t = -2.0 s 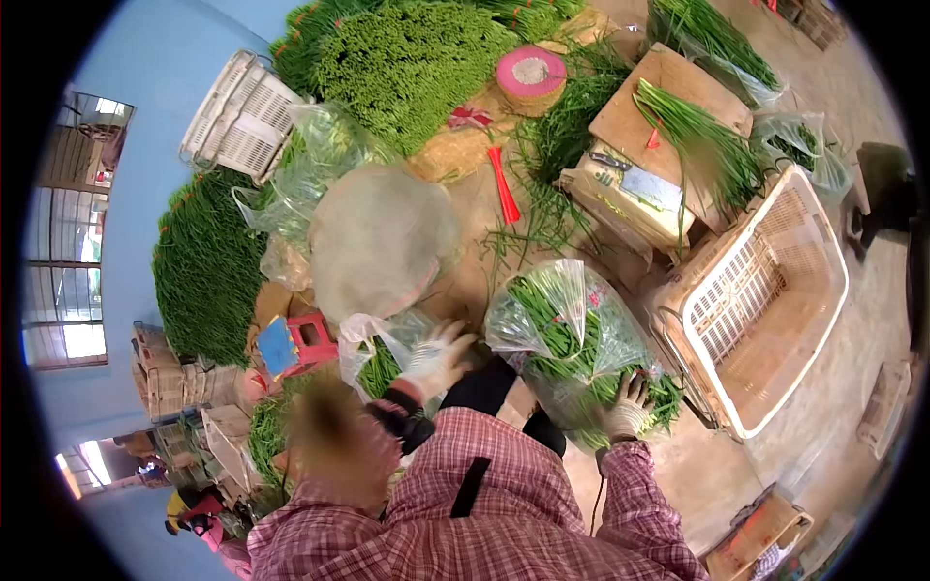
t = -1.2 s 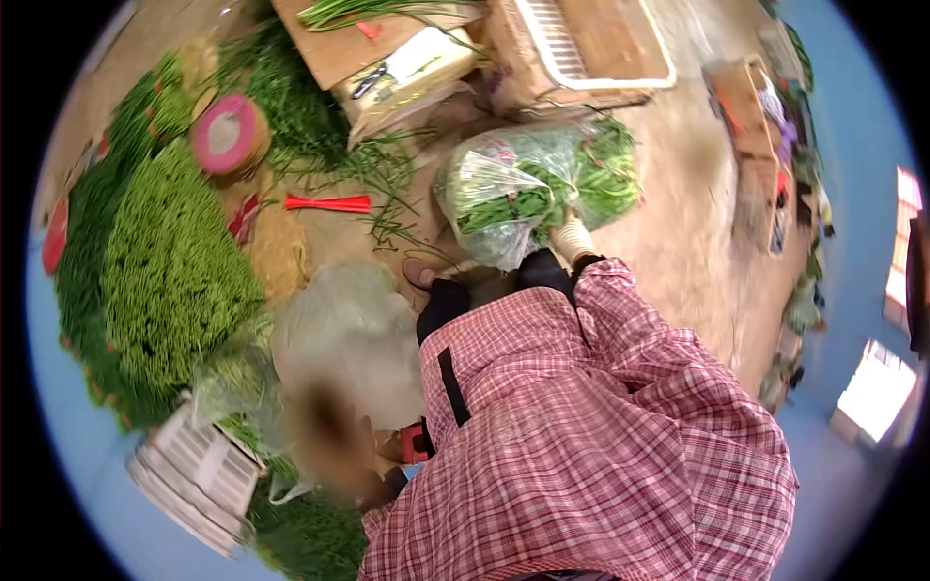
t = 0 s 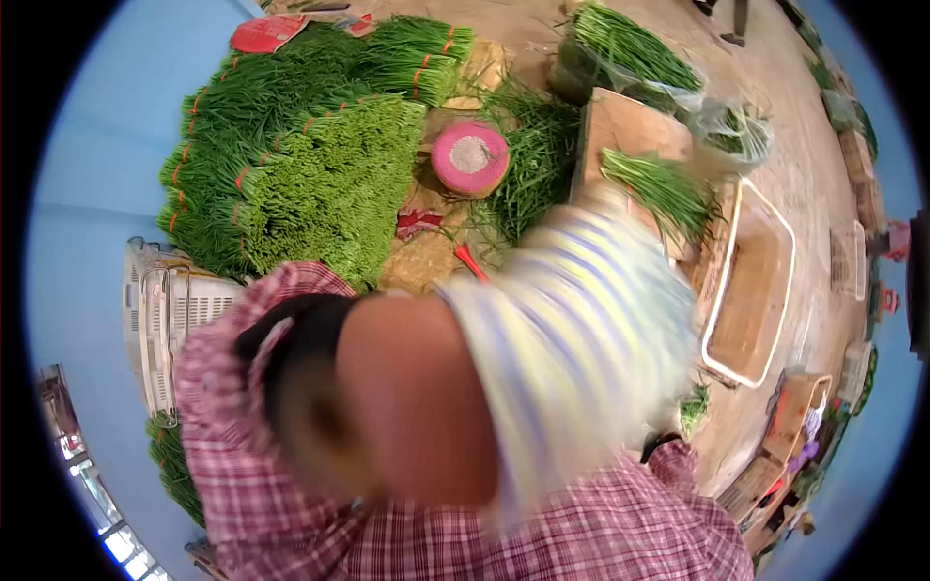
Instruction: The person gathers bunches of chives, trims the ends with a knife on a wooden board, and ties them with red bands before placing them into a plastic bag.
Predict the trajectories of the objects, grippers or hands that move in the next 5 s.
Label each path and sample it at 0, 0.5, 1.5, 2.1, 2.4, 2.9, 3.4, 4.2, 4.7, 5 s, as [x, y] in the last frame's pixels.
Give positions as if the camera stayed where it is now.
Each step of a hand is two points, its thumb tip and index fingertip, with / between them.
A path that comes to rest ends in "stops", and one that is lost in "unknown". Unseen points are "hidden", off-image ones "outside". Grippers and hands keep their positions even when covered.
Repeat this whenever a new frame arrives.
left hand: [601, 298]/[599, 278] [668, 136]/[664, 129] [544, 24]/[545, 24] [579, 11]/[586, 18] [573, 15]/[580, 22] [599, 81]/[605, 87] [569, 94]/[570, 100] unknown
right hand: [653, 392]/[650, 391] [558, 397]/[551, 401] [517, 322]/[512, 323] [405, 157]/[403, 162] [439, 151]/[433, 160] [586, 208]/[585, 213] [603, 127]/[605, 129] unknown

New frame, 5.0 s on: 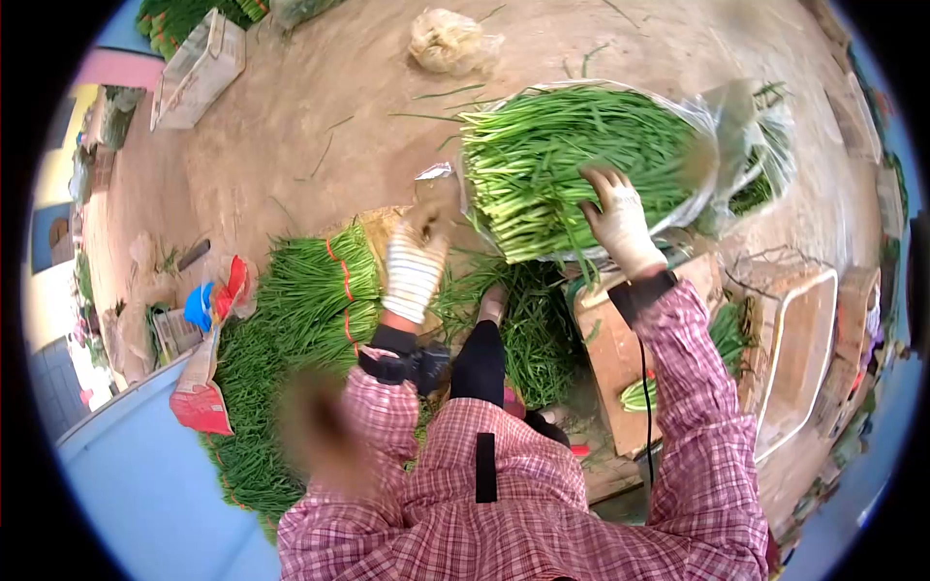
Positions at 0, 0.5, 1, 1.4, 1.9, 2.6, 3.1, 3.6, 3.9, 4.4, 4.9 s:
bunch of loose green chives: hidden [533, 116] [540, 110] [546, 116] [547, 108] [578, 108] [832, 99] [654, 334] [584, 420] [526, 446] [556, 434]
left hand: [449, 222]/[446, 201] [459, 235]/[459, 216] [462, 199]/[464, 178] [469, 175]/[469, 159] [483, 148]/[476, 131] [543, 197]/[512, 136] [576, 125]/[537, 30] [572, 380]/[576, 379] [586, 476]/[588, 449] [490, 484]/[508, 447] [486, 441]/[511, 415]
right hand: [583, 199]/[584, 164] [494, 131]/[486, 106] [506, 121]/[503, 105] [515, 133]/[501, 112] [518, 126]/[508, 106] [554, 106]/[548, 84] unknown

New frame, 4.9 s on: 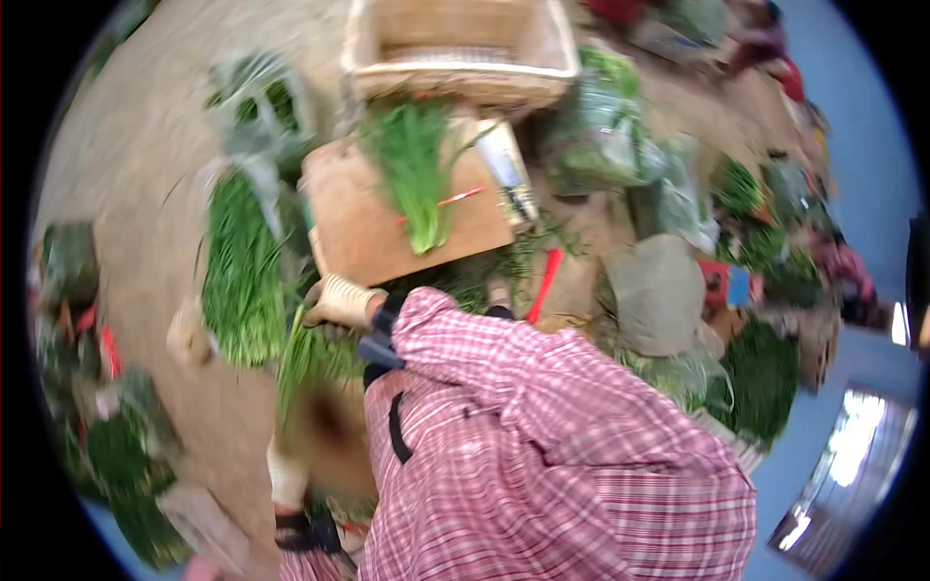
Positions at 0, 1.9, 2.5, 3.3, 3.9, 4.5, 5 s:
bunch of loose green chives: [302, 389] [291, 439] [294, 433] [276, 388] [454, 314] [468, 301] [469, 296]
left hand: [307, 434]/[292, 414] [306, 498]/[298, 482] [289, 500]/[294, 491] [291, 466]/[288, 450] [470, 337]/[441, 328] [480, 319]/[461, 323] [468, 319]/[467, 329]
right hand: [306, 312]/[310, 310] [326, 359]/[319, 354] [365, 288]/[368, 289] [443, 269]/[444, 272] [600, 303]/[608, 299] [588, 294]/[594, 290] [597, 286]/[599, 288]

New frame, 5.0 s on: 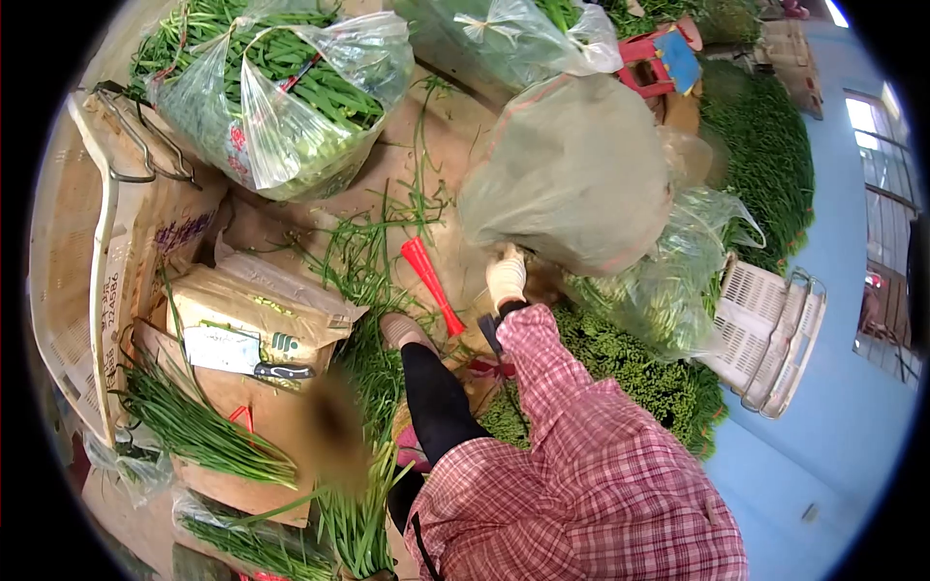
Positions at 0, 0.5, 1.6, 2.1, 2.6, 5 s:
bunch of loose green chives: [357, 526] outside outside outside outside outside
left hand: [375, 573]/[385, 568] outside outside outside outside outside
right hand: [489, 256]/[494, 251] [399, 450]/[390, 441] [314, 535]/[310, 522] outside outside outside

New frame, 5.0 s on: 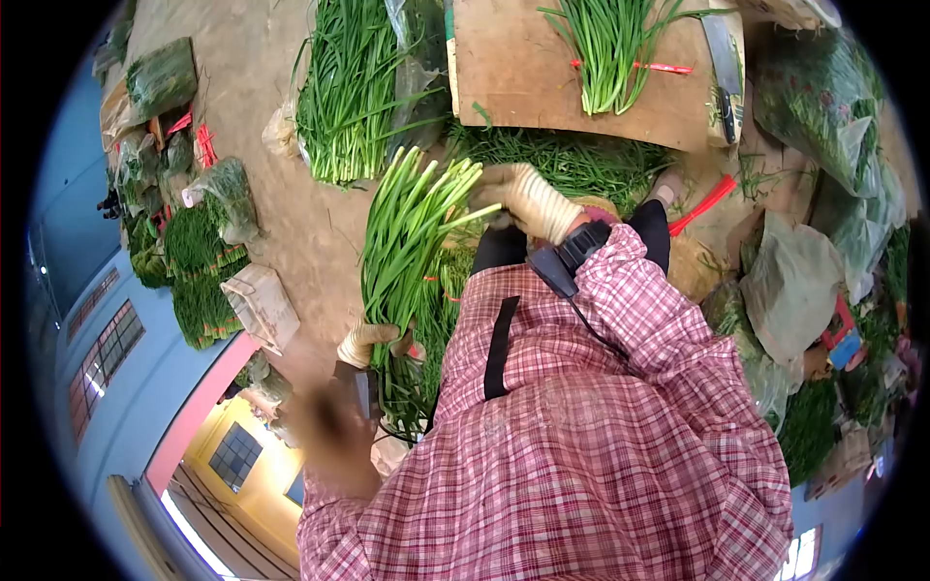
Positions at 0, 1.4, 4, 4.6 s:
bunch of loose green chives: [403, 254] [434, 201] [340, 284] [358, 262]
left hand: [393, 329]/[406, 315] [478, 232]/[487, 230] [348, 335]/[366, 327] [361, 321]/[380, 312]
right hand: [481, 203]/[465, 191] [578, 137]/[586, 135] [535, 47]/[528, 56] [451, 108]/[451, 99]

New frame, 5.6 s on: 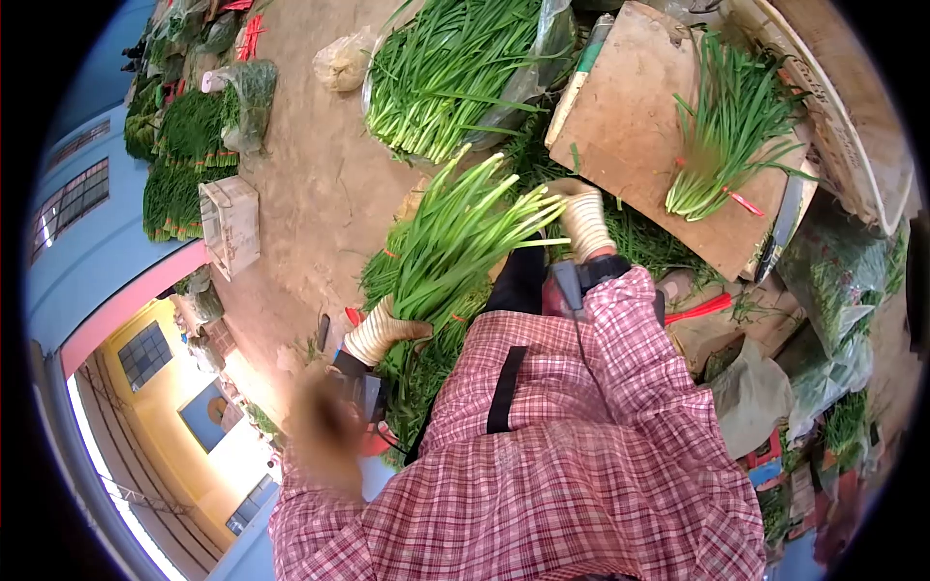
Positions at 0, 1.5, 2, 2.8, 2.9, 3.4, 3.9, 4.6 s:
bunch of loose green chives: [448, 254] [455, 286] [473, 292] [435, 252] [471, 248] [536, 197] [534, 226] [598, 150]
left hand: [429, 327]/[438, 296] [423, 347]/[431, 313] [434, 352]/[442, 316] [419, 321]/[427, 285] [443, 318]/[452, 284] [481, 263]/[483, 203] [489, 247]/[581, 252] [625, 224]/[621, 198]
right hand: [545, 186]/[540, 182] [575, 180]/[577, 178] [576, 192]/[564, 188] [564, 224]/[564, 202] [557, 224]/[535, 197] [622, 70]/[610, 74] [503, 395]/[483, 384] [604, 309]/[654, 250]

